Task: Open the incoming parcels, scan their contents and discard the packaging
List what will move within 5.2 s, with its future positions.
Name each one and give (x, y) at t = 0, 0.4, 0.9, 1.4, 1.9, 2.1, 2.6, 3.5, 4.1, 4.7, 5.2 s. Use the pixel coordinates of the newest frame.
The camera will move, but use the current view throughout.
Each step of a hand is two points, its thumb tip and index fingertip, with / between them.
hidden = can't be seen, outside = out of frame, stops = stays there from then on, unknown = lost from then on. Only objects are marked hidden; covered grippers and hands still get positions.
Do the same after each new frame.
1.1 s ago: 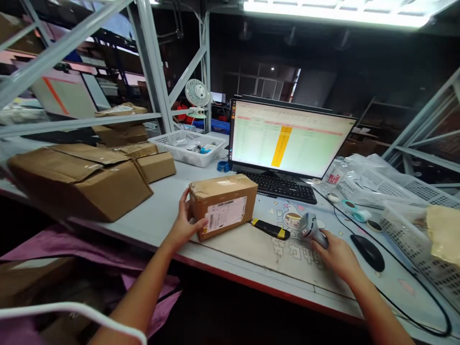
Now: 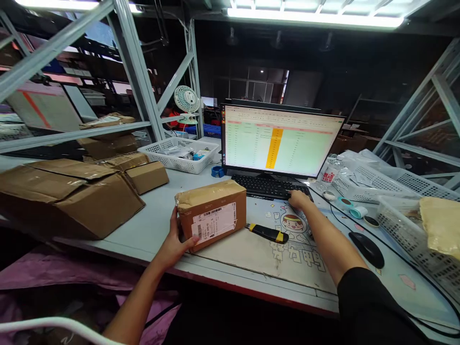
small brown cardboard parcel with shipping label: (212, 214) (213, 215) (214, 216) (212, 216) (206, 217) (204, 217) (202, 217) (202, 216) (201, 216) (202, 216) (208, 216)
black computer mouse: (367, 249) (364, 243) (360, 244) (358, 244) (361, 243) stops
right hand: (289, 197)/(293, 192) (355, 233)/(356, 222) (354, 245)/(352, 234) (353, 244)/(351, 235) (358, 243)/(356, 234) (360, 244)/(360, 234) (360, 244)/(362, 236) (360, 244)/(361, 236) (359, 242)/(359, 235) stops

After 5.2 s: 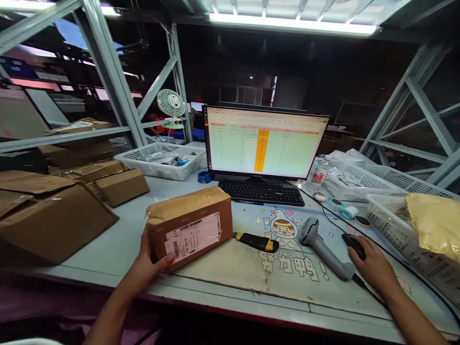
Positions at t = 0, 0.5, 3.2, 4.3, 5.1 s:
small brown cardboard parcel with shipping label: (190, 227) (195, 224) (191, 241) (166, 237) (189, 238)
black and yellow utility knife: (257, 242) (257, 242) (263, 249) (242, 281) (223, 235)
black computer mouse: (354, 246) (355, 252) hidden (364, 258) (364, 258)
left hand: (175, 248)/(156, 223) (179, 247)/(156, 217) (191, 261)/(185, 213) (170, 258)/(138, 213) (161, 279)/(141, 221)
right hand: (350, 246)/(349, 237) (347, 235)/(350, 222) (255, 245)/(251, 218) (243, 279)/(227, 241) (244, 231)/(215, 221)

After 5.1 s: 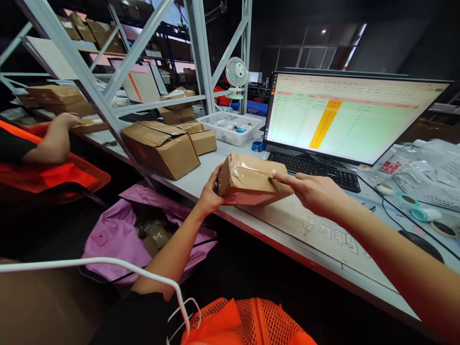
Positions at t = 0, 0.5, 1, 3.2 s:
black and yellow utility knife: (285, 180) (325, 190) (261, 155) (342, 221)
left hand: (238, 197)/(223, 162) (236, 196)/(228, 165) (253, 193)/(249, 177) (253, 146)/(241, 156)
right hand: (297, 186)/(274, 173) (320, 191)/(318, 179) (258, 159)/(266, 162) (261, 184)/(264, 184)

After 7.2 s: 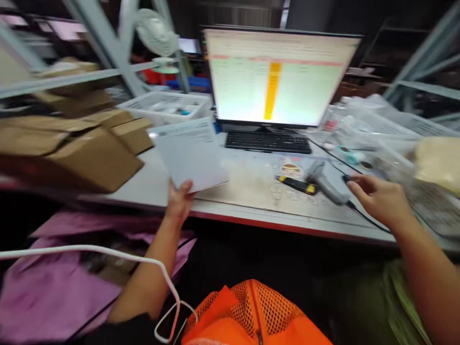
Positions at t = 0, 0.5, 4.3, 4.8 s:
grey barcode scanner: (324, 183) (314, 174) (319, 172) (319, 172)
pink fabric sack: (90, 268) (90, 268) (90, 268) (94, 277)
right hand: (349, 182)/(350, 178) (310, 180)/(320, 174) (257, 180)/(249, 172) (253, 179)/(249, 167)

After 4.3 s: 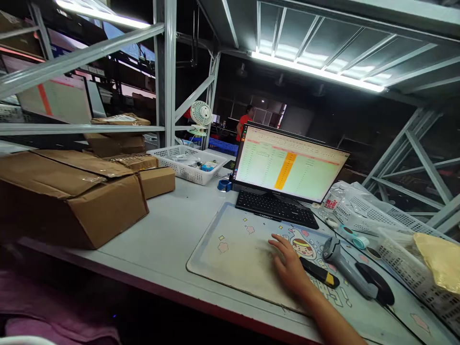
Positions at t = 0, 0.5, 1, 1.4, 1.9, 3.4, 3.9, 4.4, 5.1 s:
grey barcode scanner: (346, 266) (346, 266) (346, 266) (346, 266) (346, 266) (346, 266) (346, 266) (346, 266) (338, 252)
pink fabric sack: (50, 309) outside outside outside outside outside (84, 326) stops
cardboard box printed with 'beauty': hidden hidden hidden outside outside hidden outside (217, 258) (271, 253)
right hand: (275, 256)/(266, 244) (273, 255)/(267, 238) outside outside outside outside outside (358, 283)/(347, 269) (336, 261)/(339, 255)

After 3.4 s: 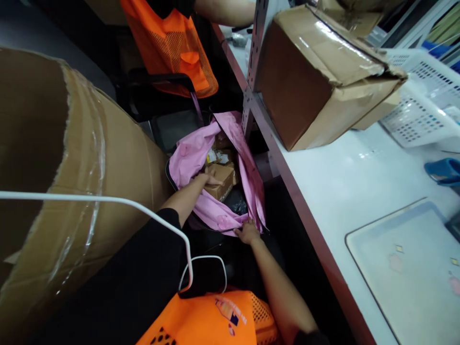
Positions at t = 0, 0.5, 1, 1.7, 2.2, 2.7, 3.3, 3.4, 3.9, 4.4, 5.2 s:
pink fabric sack: (217, 175) (294, 218) stops
cardboard box printed with 'beauty': hidden (228, 172) hidden outside outside outside outside outside outside outside (453, 273)
right hand: (234, 230)/(242, 221) (272, 260)/(266, 249) unknown

